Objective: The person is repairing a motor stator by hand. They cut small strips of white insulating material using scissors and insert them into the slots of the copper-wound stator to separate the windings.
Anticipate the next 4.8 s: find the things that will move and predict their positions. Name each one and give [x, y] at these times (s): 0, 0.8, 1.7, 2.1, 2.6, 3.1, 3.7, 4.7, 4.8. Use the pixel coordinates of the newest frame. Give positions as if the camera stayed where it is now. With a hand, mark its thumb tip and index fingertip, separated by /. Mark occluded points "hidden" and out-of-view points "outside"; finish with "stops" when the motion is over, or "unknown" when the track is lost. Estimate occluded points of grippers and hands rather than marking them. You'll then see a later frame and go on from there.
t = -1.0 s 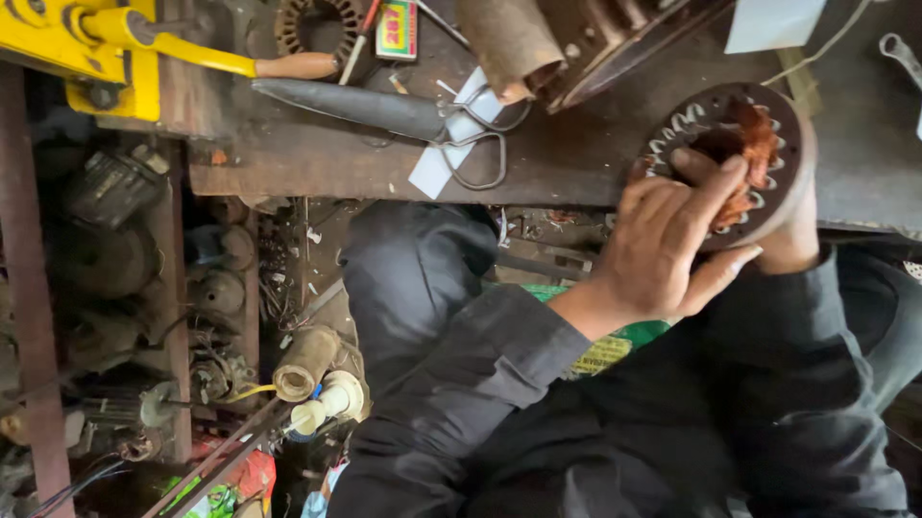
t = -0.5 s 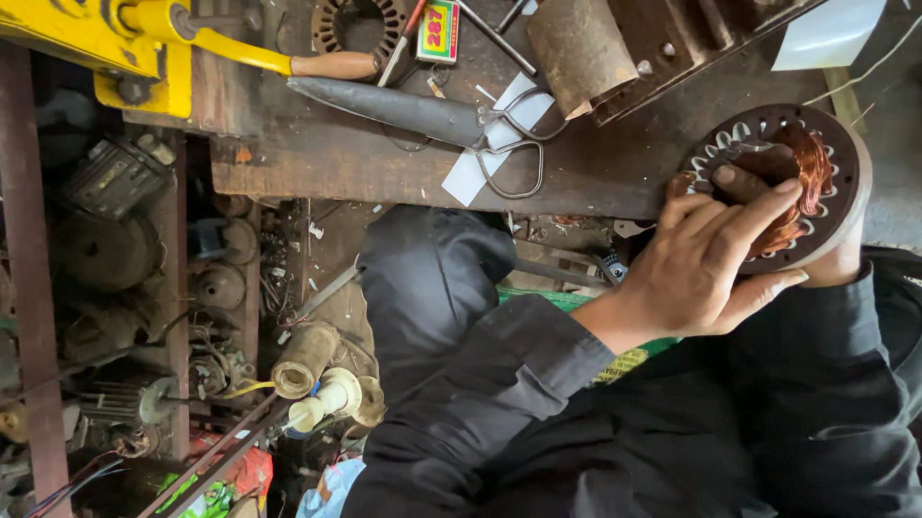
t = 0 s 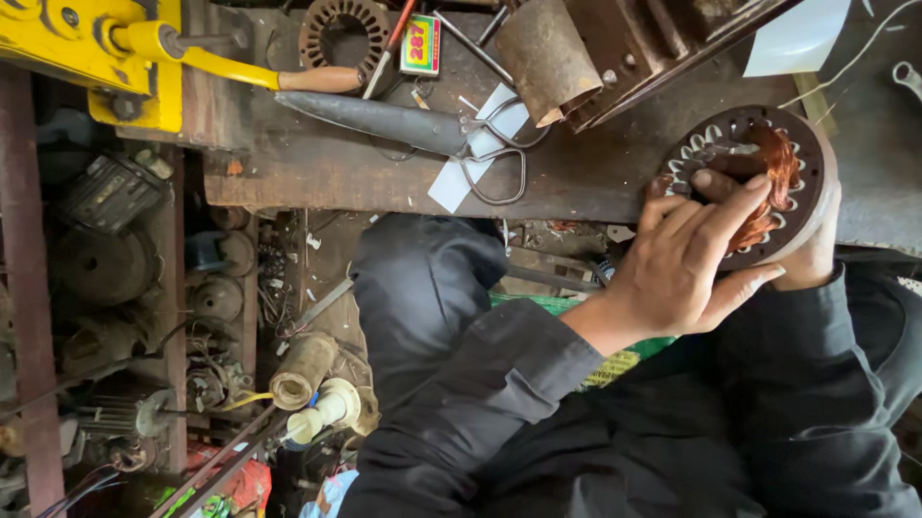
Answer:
copper-wound motor stator: [749, 184] [742, 184] [662, 121] [651, 121] [675, 125] [675, 112] [708, 55] [719, 43] [715, 45]
left hand: [771, 276]/[749, 184] [782, 277]/[756, 181] [701, 165]/[696, 117] [705, 159]/[688, 116] [728, 166]/[693, 97] [731, 144]/[700, 85] [815, 35]/outside [778, 36]/outside [787, 98]/outside
right hand: [803, 144]/[745, 144] [809, 142]/[745, 130] [728, 187]/[736, 156] [720, 185]/[729, 152] [726, 194]/[734, 163] [772, 187]/[777, 163] [771, 182]/[774, 165] [721, 201]/[722, 182] [701, 207]/[706, 185]

